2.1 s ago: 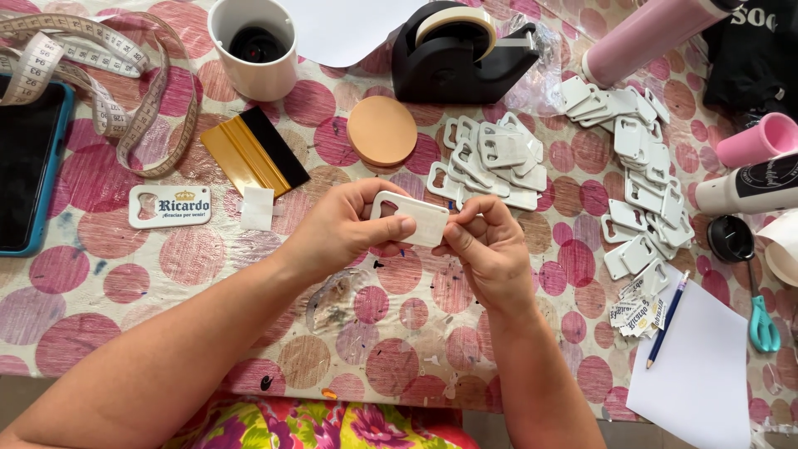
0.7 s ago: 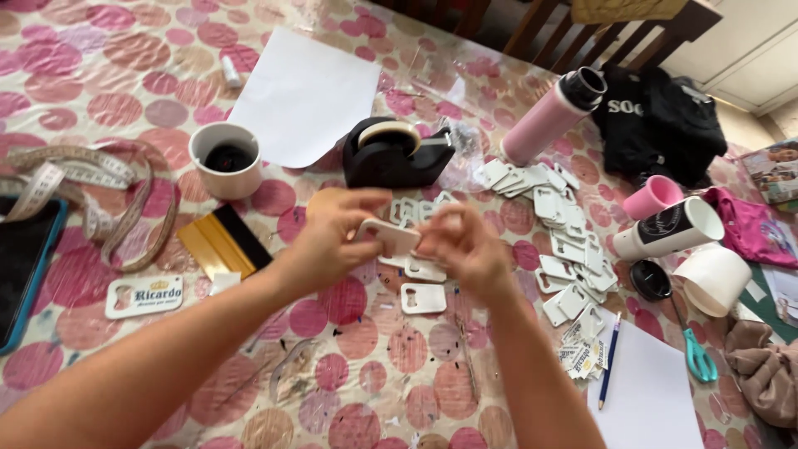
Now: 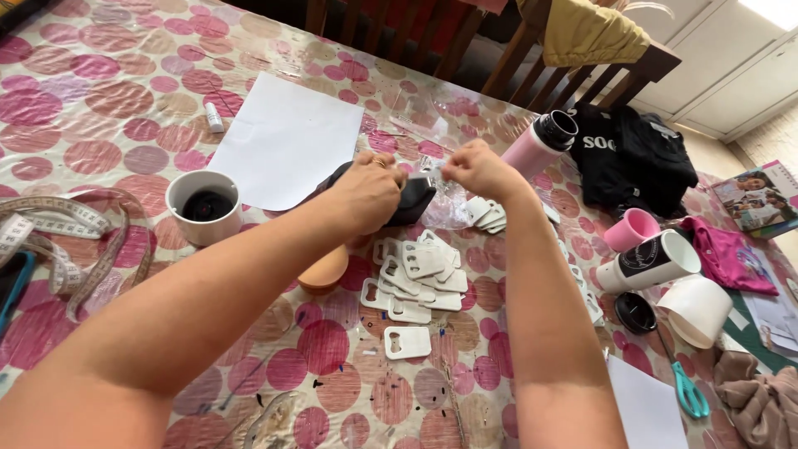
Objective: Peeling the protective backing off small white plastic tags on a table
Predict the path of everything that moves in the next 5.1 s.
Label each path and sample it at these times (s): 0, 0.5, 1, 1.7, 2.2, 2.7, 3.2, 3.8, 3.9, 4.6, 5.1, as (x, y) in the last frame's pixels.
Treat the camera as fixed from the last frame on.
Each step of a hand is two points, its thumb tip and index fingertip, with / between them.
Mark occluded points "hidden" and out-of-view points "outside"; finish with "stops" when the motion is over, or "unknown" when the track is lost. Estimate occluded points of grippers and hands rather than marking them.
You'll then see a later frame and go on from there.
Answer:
white plastic bottle-opener tag: hidden hidden (393, 237) (394, 280) (393, 281) (398, 290) (397, 294) (402, 296) (404, 295) (457, 269) (424, 253)
left hand: (396, 197)/(392, 196) (406, 199)/(400, 204) (397, 254)/(395, 243) (398, 295)/(399, 290) (405, 292)/(403, 295) (406, 294)/(393, 301) (405, 298)/(391, 302) (399, 305)/(399, 304) (401, 304)/(403, 299) (392, 306)/(397, 282) (390, 304)/(397, 285)
right hand: (438, 178)/(442, 180) (439, 177)/(443, 175) (454, 245)/(465, 222) (411, 283)/(407, 285) (410, 286)/(429, 286) (413, 312)/(412, 304) (417, 310)/(411, 291) (409, 323)/(408, 302) (417, 306)/(410, 299) (448, 274)/(456, 255) (526, 299)/(540, 309)

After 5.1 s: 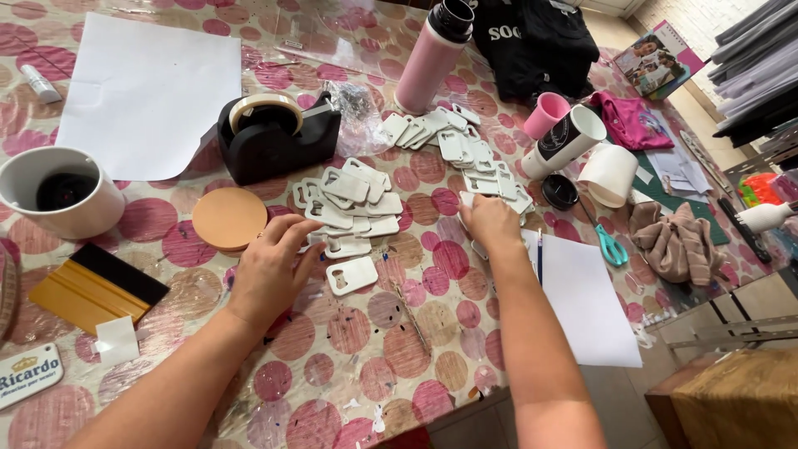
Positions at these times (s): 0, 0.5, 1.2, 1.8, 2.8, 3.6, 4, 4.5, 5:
white plastic bottle-opener tag: (470, 200) (398, 266) (329, 309) (297, 296) (275, 290) (273, 282) (274, 283) (274, 284) (268, 287)
small printed paper label: hidden hidden hidden (520, 279) (318, 268) (298, 275) (294, 277) stops
left hand: (318, 244)/(320, 223) (382, 303)/(381, 265) (306, 304)/(311, 308) (279, 293)/(288, 294) (276, 295)/(274, 266) (258, 277)/(274, 267) (282, 293)/(281, 269) (281, 294)/(281, 274) (274, 290)/(274, 276)
right hand: (459, 206)/(475, 211) (423, 245)/(414, 241) (515, 293)/(525, 272) (526, 277)/(530, 269) (304, 287)/(307, 258) (316, 275)/(324, 248) (307, 284)/(314, 252) (307, 284)/(317, 251) (313, 276)/(317, 252)

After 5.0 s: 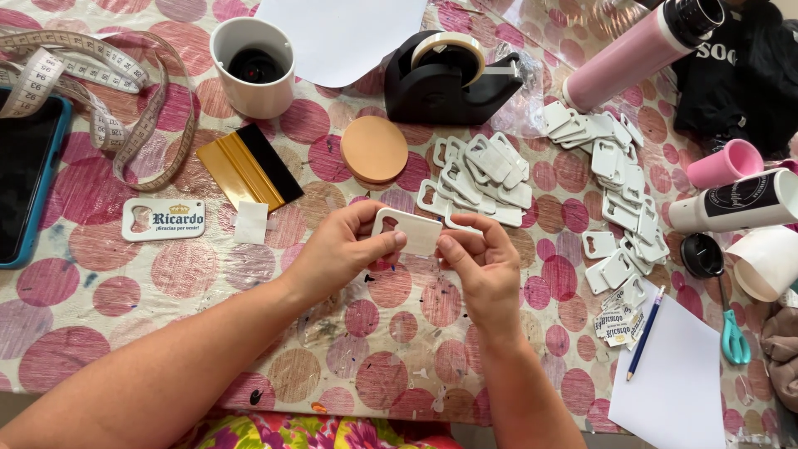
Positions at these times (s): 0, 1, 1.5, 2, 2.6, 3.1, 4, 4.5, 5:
right hand: (443, 240)/(455, 217) (433, 249)/(452, 223) (434, 246)/(454, 226) (436, 245)/(463, 235) (435, 244)/(462, 236) (440, 241)/(459, 229) (441, 264)/(452, 241) (442, 261)/(449, 240) (446, 245)/(461, 233)

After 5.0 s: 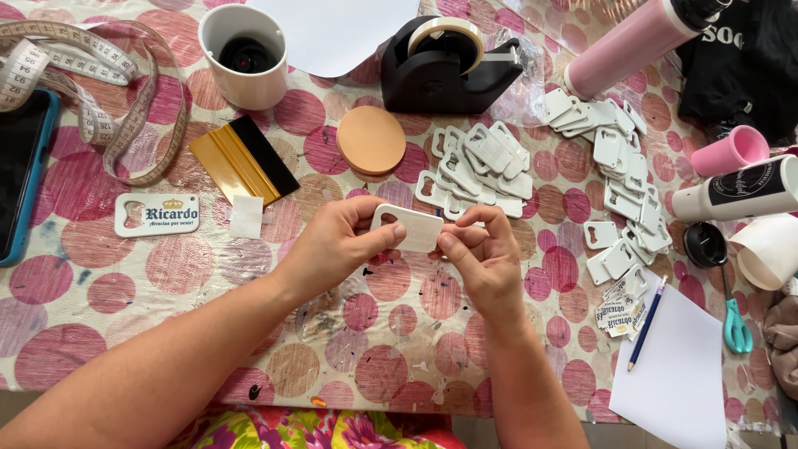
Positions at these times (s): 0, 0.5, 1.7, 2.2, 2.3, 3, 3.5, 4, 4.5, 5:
white plastic bottle-opener tag: (407, 228) (407, 229) (416, 231) (467, 131) hidden hidden hidden (491, 121) (475, 172) (481, 177)
small printed paper label: (420, 231) (420, 232) (429, 233) (472, 135) hidden hidden hidden (497, 127) (486, 171) (489, 176)
left hand: (402, 230)/(405, 223) (401, 230)/(405, 224) (416, 234)/(415, 226) (462, 141)/(455, 127) (456, 110)/(453, 100) (482, 91)/(473, 89) (476, 87)/(472, 85) (486, 131)/(488, 118) (484, 186)/(485, 173) (488, 193)/(496, 184)
right hand: (445, 238)/(460, 225) (440, 238)/(461, 226) (435, 236)/(466, 229) (493, 129)/(508, 110) (520, 56)/(522, 47) (539, 73)/(542, 74) (519, 45)/(525, 48) (572, 113)/(585, 94) (490, 184)/(483, 183) (488, 180)/(476, 190)

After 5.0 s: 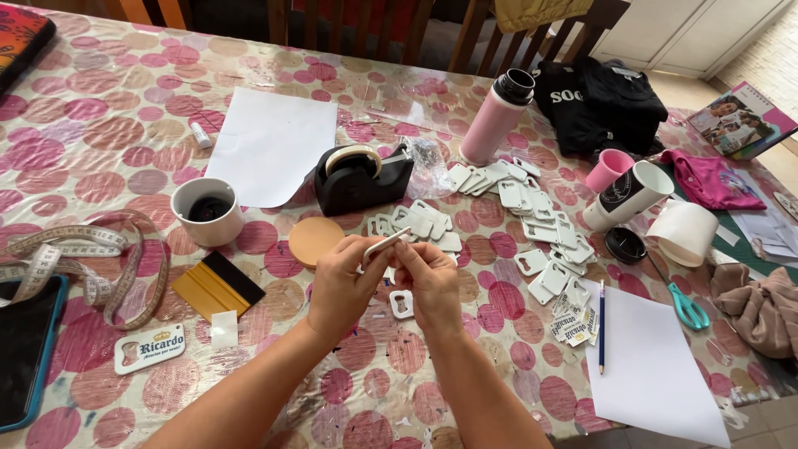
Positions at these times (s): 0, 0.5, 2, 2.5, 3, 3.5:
white plastic bottle-opener tag: (388, 242) (381, 241) (435, 216) (420, 215) stops
white plastic bottle-opener tag: (531, 262) (531, 262) (531, 262) (531, 257) (499, 260) (420, 318)
left hand: (390, 250)/(393, 243) (392, 242)/(387, 242) (397, 260)/(382, 225) (399, 263)/(392, 241) (448, 300)/(439, 265) (408, 328)/(412, 312)
right hand: (400, 243)/(396, 253) (396, 259)/(404, 256) (425, 223)/(430, 207) (520, 264)/(537, 246) (514, 262)/(512, 258) (600, 329)/(592, 299)

